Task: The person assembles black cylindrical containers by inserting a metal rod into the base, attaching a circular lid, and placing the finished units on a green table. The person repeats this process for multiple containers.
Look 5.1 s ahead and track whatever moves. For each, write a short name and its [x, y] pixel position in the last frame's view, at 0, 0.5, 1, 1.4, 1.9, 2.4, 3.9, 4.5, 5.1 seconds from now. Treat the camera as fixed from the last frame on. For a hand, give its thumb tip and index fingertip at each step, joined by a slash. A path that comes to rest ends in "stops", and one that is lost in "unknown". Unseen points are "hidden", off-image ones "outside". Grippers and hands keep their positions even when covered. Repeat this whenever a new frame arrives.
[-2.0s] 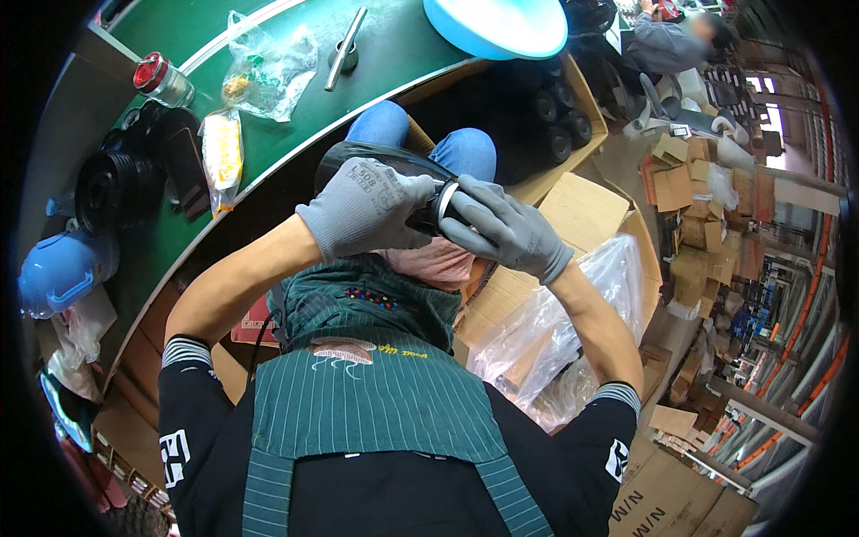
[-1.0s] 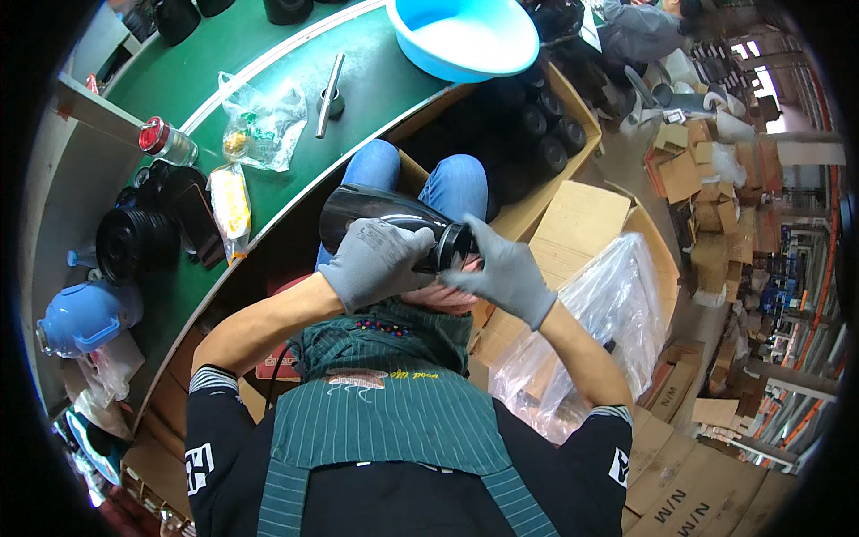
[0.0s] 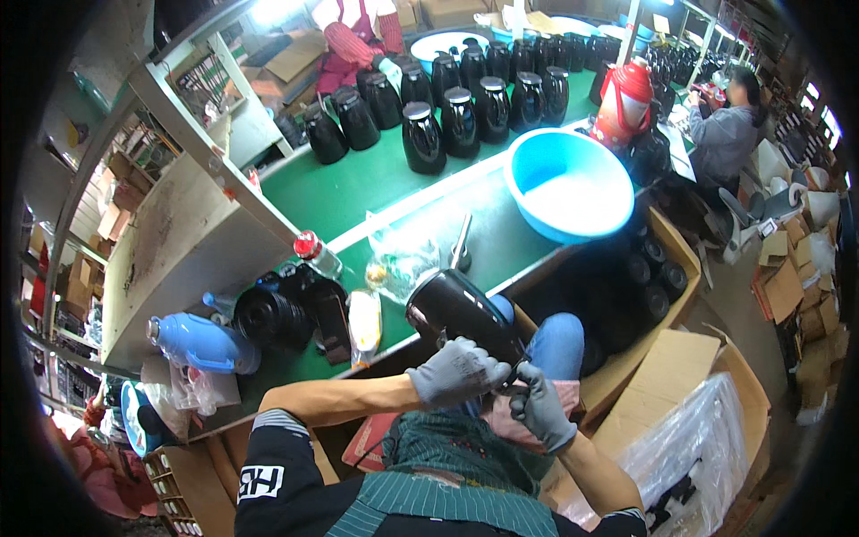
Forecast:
black thermos jug with silver lid: [466, 322] [382, 148] [400, 153] stops
black thermos jug body with shiny liner: hidden hidden hidden hidden hidden hidden [295, 155] [295, 155] [245, 225]
left hand: [490, 381]/[485, 375] [386, 149]/[385, 149] [413, 170]/[399, 169] [503, 349]/[479, 333] [489, 439]/[461, 419] [469, 447]/[438, 426] [433, 490]/[434, 448] [435, 249]/[434, 255] [266, 201]/[243, 198]
right hand: [522, 368]/[507, 373] [570, 344]/[552, 341] [513, 320]/[501, 324] [520, 360]/[515, 360] [509, 390]/[503, 389] [528, 380]/[512, 380] [520, 363]/[499, 358] [591, 341]/[556, 338] [595, 355]/[555, 353]

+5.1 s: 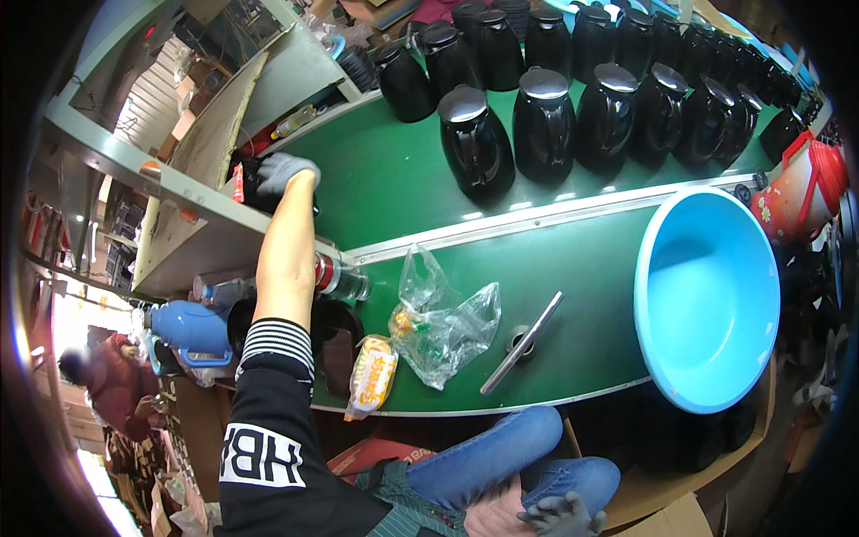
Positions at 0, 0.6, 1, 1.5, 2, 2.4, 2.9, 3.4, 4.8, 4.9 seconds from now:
black thermos jug body with shiny liner: [268, 191] [326, 157] [303, 455] hidden outside [448, 466] [471, 456] [414, 483] [454, 489] [453, 491]
stack of black round lids: hidden hidden hidden hidden hidden hidden [616, 453] hidden [567, 469] [565, 462]
left hand: [296, 165]/[268, 158] [320, 144]/[328, 140] [330, 361]/[350, 357] [405, 478]/[441, 476] [494, 520]/[543, 494] [432, 458]/[463, 422] [434, 439]/[460, 414] [406, 455]/[427, 436] [432, 467]/[451, 451] [429, 467]/[447, 451]
right hand: [601, 512]/[564, 494] [601, 490]/[567, 468] [486, 524]/[525, 497] outside outside unknown

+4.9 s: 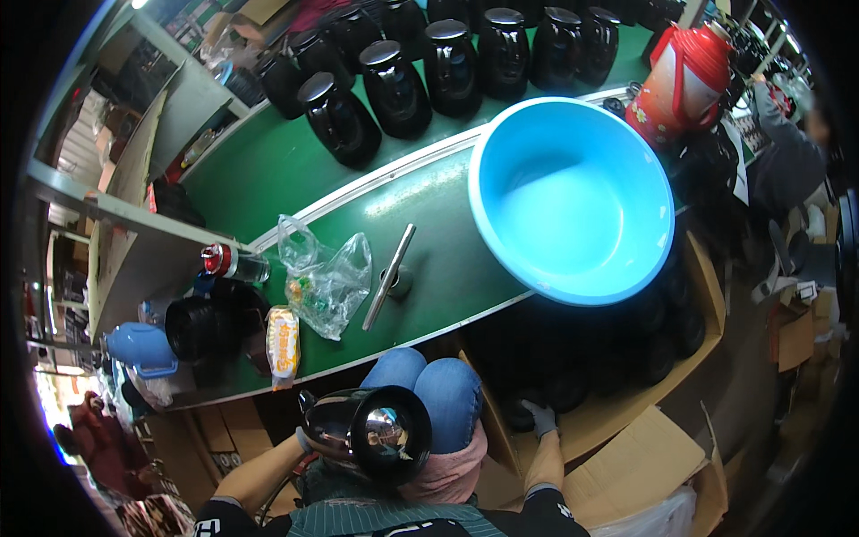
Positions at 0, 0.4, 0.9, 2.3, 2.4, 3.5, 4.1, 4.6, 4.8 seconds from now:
black thermos jug body with shiny liner: [368, 434] [382, 428] [378, 411] [329, 446] [335, 446] [387, 419] [349, 426] [320, 452] [316, 455]
stack of black round lids: [521, 411] [547, 418] [469, 278] [416, 184] stops
stack of black round lids: hidden hidden hidden hidden hidden [453, 268] [454, 234] stops
left hand: [358, 424]/[374, 407] [367, 420]/[382, 404] [370, 408]/[387, 394] [327, 419]/[341, 416] [330, 419]/[343, 416] [372, 401]/[393, 395] [337, 408]/[360, 403] [313, 401]/[331, 412] [314, 400]/[329, 411]
right hand: [522, 400]/[534, 400] [542, 411]/[567, 403] [486, 268]/[508, 282] [511, 381]/[511, 385] [514, 384]/[512, 388] [472, 263]/[474, 266] [544, 368]/[533, 374] [502, 345]/[501, 340] [498, 348]/[502, 342]

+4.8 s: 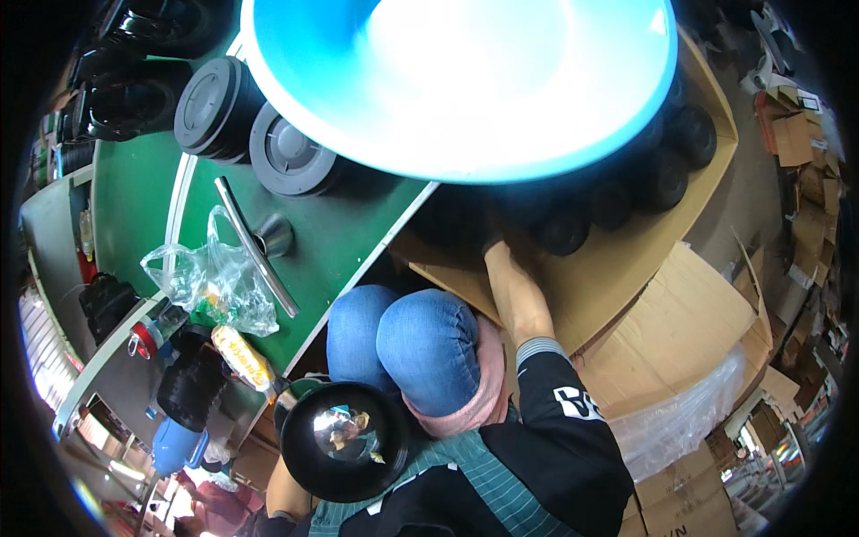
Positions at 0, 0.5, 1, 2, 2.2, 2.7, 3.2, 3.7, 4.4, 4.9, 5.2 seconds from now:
black thermos jug body with shiny liner: [342, 439] [356, 439] [348, 409] [150, 277] [167, 267] [137, 294] [310, 382] [351, 444] [352, 454] [353, 445] [365, 455]
tall stack of black round lids: hidden hidden [535, 234] [356, 211] [341, 233] [291, 287] [295, 297] stops
single black round lid: hidden hidden hidden hidden hidden hidden [256, 388] [387, 496] [411, 485] [436, 459] [439, 452]
left hand: [306, 389]/[326, 387] [304, 383]/[327, 382] [311, 362]/[331, 356] [283, 254]/[270, 207] [228, 292]/[194, 246] [200, 291]/[195, 253] [300, 393]/[308, 354] [352, 422]/[358, 380] [319, 422]/[313, 404] [308, 425]/[303, 402] [320, 443]/[302, 429]
right hand: [463, 202]/[464, 191] [469, 214]/[473, 199] [525, 241]/[529, 224] [411, 152]/[404, 171] [376, 170]/[410, 157] [350, 281]/[374, 192] [299, 409]/[240, 377] [403, 503]/[362, 497] [406, 512]/[403, 436] [429, 471]/[415, 424] [420, 462]/[413, 403]

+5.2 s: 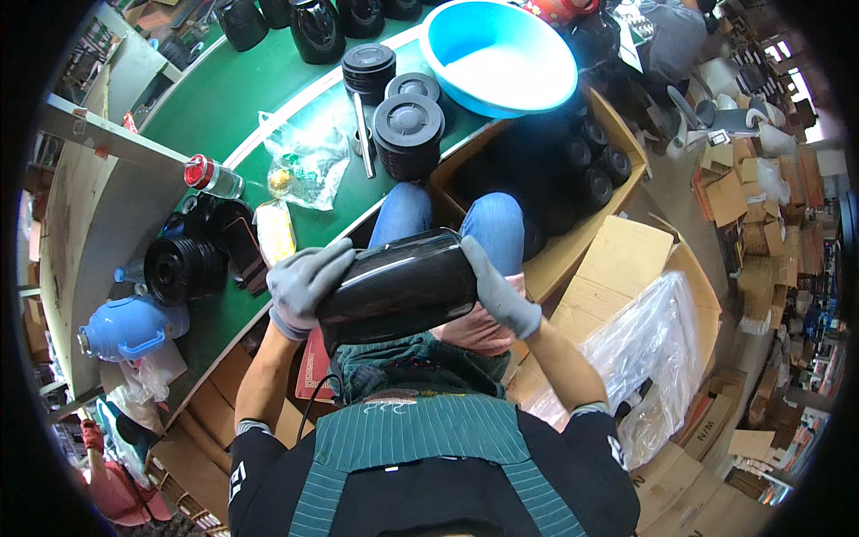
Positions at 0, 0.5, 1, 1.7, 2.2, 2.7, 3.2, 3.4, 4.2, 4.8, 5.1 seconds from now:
black thermos jug body with shiny liner: [396, 286] [400, 300] [391, 292] [445, 256] [475, 258] [440, 297] [437, 313] [437, 310] [421, 317] stops
metal T-handle wrench: [364, 137] [364, 137] [364, 137] [364, 137] [364, 137] [364, 137] [359, 133] [358, 132] [405, 225] [436, 257] [426, 270]
single black round lid: [468, 270] [472, 286] [463, 280] [517, 234] [479, 259] [437, 287] [427, 284] [425, 281] [441, 283] [438, 293] [433, 304]
left hand: [349, 279]/[347, 246] [352, 288]/[353, 251] [348, 287]/[354, 263] [377, 293]/[376, 229] [406, 309]/[397, 220] [371, 274]/[375, 251] [378, 169]/[346, 143] [368, 164]/[343, 146] [362, 257]/[367, 233] [414, 288]/[402, 244] [417, 311]/[386, 266]
right hand: [460, 257]/[452, 225] [466, 242]/[434, 256] [467, 304]/[467, 220] [513, 216]/[476, 200] [518, 221]/[482, 193] [447, 306]/[419, 275] [435, 304]/[403, 276] [433, 304]/[401, 274] [515, 243]/[462, 203] [449, 200]/[423, 186] [414, 209]/[386, 214]

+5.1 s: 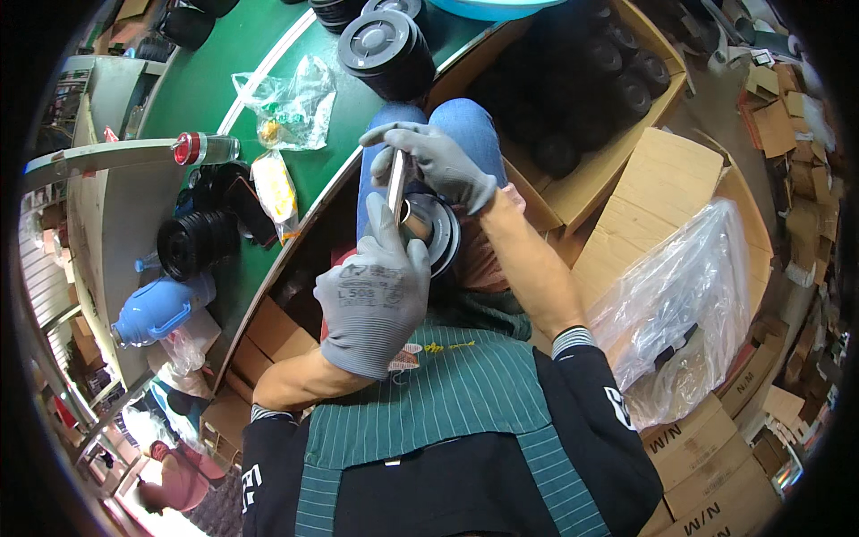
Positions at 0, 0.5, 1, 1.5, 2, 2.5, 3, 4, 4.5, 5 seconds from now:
metal T-handle wrench: [401, 201] [391, 207] [389, 233] [376, 226] [427, 238] [335, 267] [354, 265] [383, 261] [379, 255] [343, 214]
single black round lid: [429, 238] [425, 233] [413, 248] [409, 255] [414, 247] [376, 250] [388, 255] [406, 264] stops
left hand: [407, 249]/[365, 201] [431, 251]/[372, 200] [348, 235]/[356, 202] [409, 152]/[426, 183] [526, 177]/[521, 197] [332, 137]/[343, 132] [425, 216]/[417, 217] [408, 254]/[367, 238] [406, 256]/[390, 212] [383, 218]/[364, 200]
right hand: [396, 132]/[369, 142] [369, 149]/[346, 162] [431, 172]/[425, 165] [464, 332]/[484, 312] [403, 354]/[400, 343] [423, 127]/[368, 161] [428, 86]/[368, 105] [390, 204]/[402, 204] [415, 231]/[453, 246] [419, 243]/[450, 181]

